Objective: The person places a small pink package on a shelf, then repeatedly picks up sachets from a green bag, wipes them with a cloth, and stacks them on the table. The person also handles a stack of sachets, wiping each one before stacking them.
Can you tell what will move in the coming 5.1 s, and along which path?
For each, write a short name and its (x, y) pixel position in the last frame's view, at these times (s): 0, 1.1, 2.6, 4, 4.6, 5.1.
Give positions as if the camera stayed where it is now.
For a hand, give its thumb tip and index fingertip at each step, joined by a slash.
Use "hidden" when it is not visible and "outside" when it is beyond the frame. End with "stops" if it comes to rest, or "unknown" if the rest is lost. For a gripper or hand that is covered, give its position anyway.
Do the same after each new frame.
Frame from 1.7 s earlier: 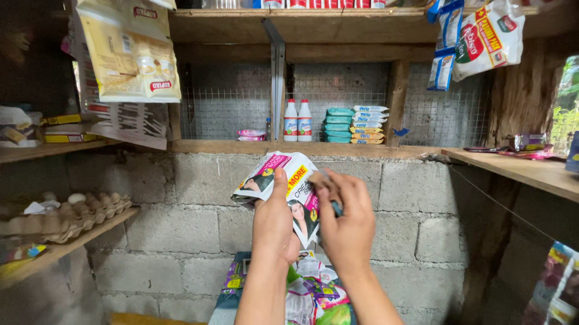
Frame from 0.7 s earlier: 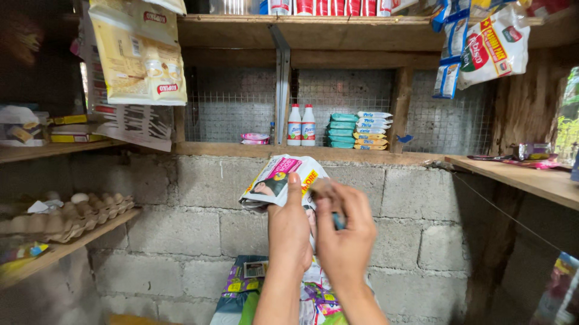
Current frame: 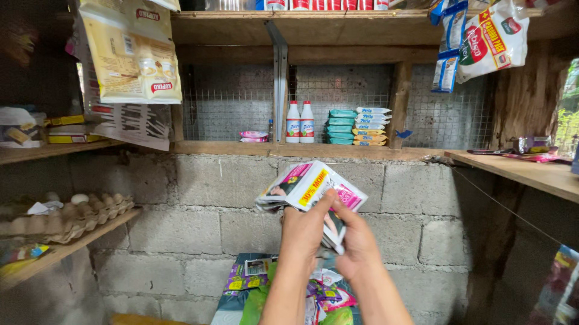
white and pink Cream Silk sachet strip: (313, 194) (304, 195) (291, 182) (296, 188) (332, 207) (306, 192)
brown and teal cloth: hidden (347, 198) (311, 199) (334, 196) (379, 198) (338, 189)
left hand: (332, 194)/(326, 186) (283, 184)/(303, 180) (270, 177)/(300, 179) (276, 175)/(306, 174) (312, 181)/(331, 191) (313, 185)/(327, 192)
right hand: (336, 195)/(324, 192) (339, 188)/(352, 163) (310, 201)/(317, 174) (316, 197)/(333, 167) (387, 169)/(365, 182) (347, 175)/(354, 164)

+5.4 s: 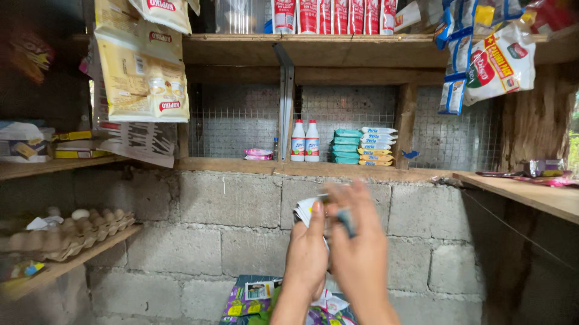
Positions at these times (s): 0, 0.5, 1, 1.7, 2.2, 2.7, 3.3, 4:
white and pink Cream Silk sachet strip: (308, 213) (319, 220) (299, 205) (315, 222) (300, 207) (323, 219) (319, 226) (306, 215)
brown and teal cloth: (342, 215) (353, 205) (328, 209) (342, 207) (332, 212) (351, 208) (344, 215) (337, 215)
left hand: (314, 202)/(338, 211) (306, 195)/(325, 212) (303, 207)/(323, 214) (306, 192)/(326, 217) (307, 204)/(326, 212) (311, 195)/(333, 216) (308, 200)/(325, 221) (291, 201)/(312, 201)
right hand: (336, 209)/(342, 183) (338, 205)/(341, 184) (331, 209)/(332, 184) (335, 208)/(335, 186) (334, 210)/(333, 186) (342, 208)/(341, 185) (335, 211)/(337, 193) (329, 210)/(335, 190)

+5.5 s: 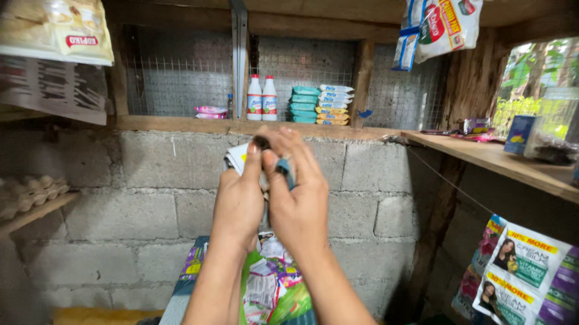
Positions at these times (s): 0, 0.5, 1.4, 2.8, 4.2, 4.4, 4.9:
white and pink Cream Silk sachet strip: (241, 160) (263, 177) (244, 164) (244, 163) (242, 164) (265, 182) (244, 166)
brown and teal cloth: (277, 161) (291, 165) (283, 161) (280, 162) (276, 163) (292, 164) (277, 164)
left hand: (250, 153)/(272, 168) (255, 147)/(270, 179) (255, 147)/(271, 182) (256, 151)/(273, 175) (252, 158)/(270, 174) (256, 152)/(270, 184) (257, 156)/(275, 173)
right hand: (273, 157)/(272, 135) (279, 157)/(282, 134) (279, 160)/(283, 137) (280, 162)/(281, 139) (277, 164)/(278, 138) (282, 161)/(285, 139) (279, 169)/(280, 142)

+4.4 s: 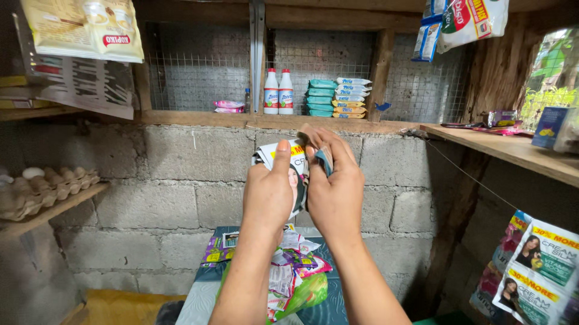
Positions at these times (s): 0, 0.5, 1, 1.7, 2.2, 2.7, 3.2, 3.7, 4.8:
white and pink Cream Silk sachet strip: (291, 172) (271, 156) (294, 169) (294, 169) (296, 170) (274, 152) (279, 157) (272, 151) (277, 153)
brown and teal cloth: (319, 154) (304, 154) (321, 153) (319, 152) (320, 154) (310, 148) (318, 152) (309, 148) (315, 148)
left hand: (283, 142)/(296, 174) (283, 146)/(300, 164) (286, 142)/(299, 179) (287, 145)/(301, 178) (289, 145)/(302, 179) (287, 141)/(304, 166) (289, 140)/(300, 174) (287, 137)/(304, 157) (289, 138)/(303, 174)

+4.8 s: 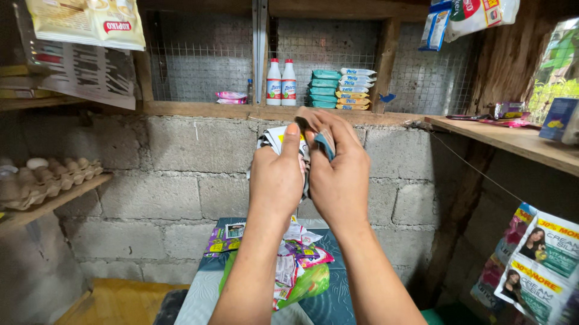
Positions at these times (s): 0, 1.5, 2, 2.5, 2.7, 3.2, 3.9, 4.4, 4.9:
white and pink Cream Silk sachet strip: (280, 144) (290, 157) (294, 160) (271, 142) (292, 155) (270, 140) (315, 168) (307, 160) (300, 147)
brown and teal cloth: (319, 139) (315, 144) (323, 148) (309, 142) (318, 145) (306, 141) (363, 167) (361, 160) (344, 134)
left hand: (293, 129)/(307, 166) (281, 128)/(297, 163) (284, 129)/(299, 159) (283, 127)/(299, 154) (285, 130)/(300, 160) (284, 128)/(303, 148) (319, 155)/(325, 170) (294, 128)/(308, 132) (305, 132)/(312, 120)
right hand: (318, 141)/(320, 116) (311, 143)/(312, 122) (312, 141)/(314, 121) (307, 142)/(310, 121) (309, 141)/(311, 122) (303, 143)/(305, 120) (347, 136)/(340, 125) (333, 142)/(337, 116) (322, 124)/(346, 107)

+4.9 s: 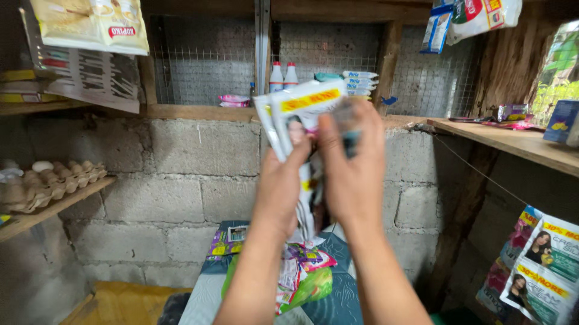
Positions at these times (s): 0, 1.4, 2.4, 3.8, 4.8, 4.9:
white and pink Cream Silk sachet strip: (301, 149) (292, 158) (297, 168) (310, 177) (329, 185) (324, 186)
brown and teal cloth: (346, 135) (296, 152) (315, 142) (325, 132) (357, 131) (349, 131)
left hand: (306, 133)/(313, 122) (257, 128)/(292, 123) (280, 127)/(314, 136) (306, 120)/(320, 105) (320, 137)/(323, 125) (311, 132)/(323, 124)
right hand: (323, 126)/(347, 109) (292, 155)/(286, 123) (320, 151)/(313, 113) (314, 136)/(307, 111) (356, 117)/(356, 97) (338, 122)/(340, 98)

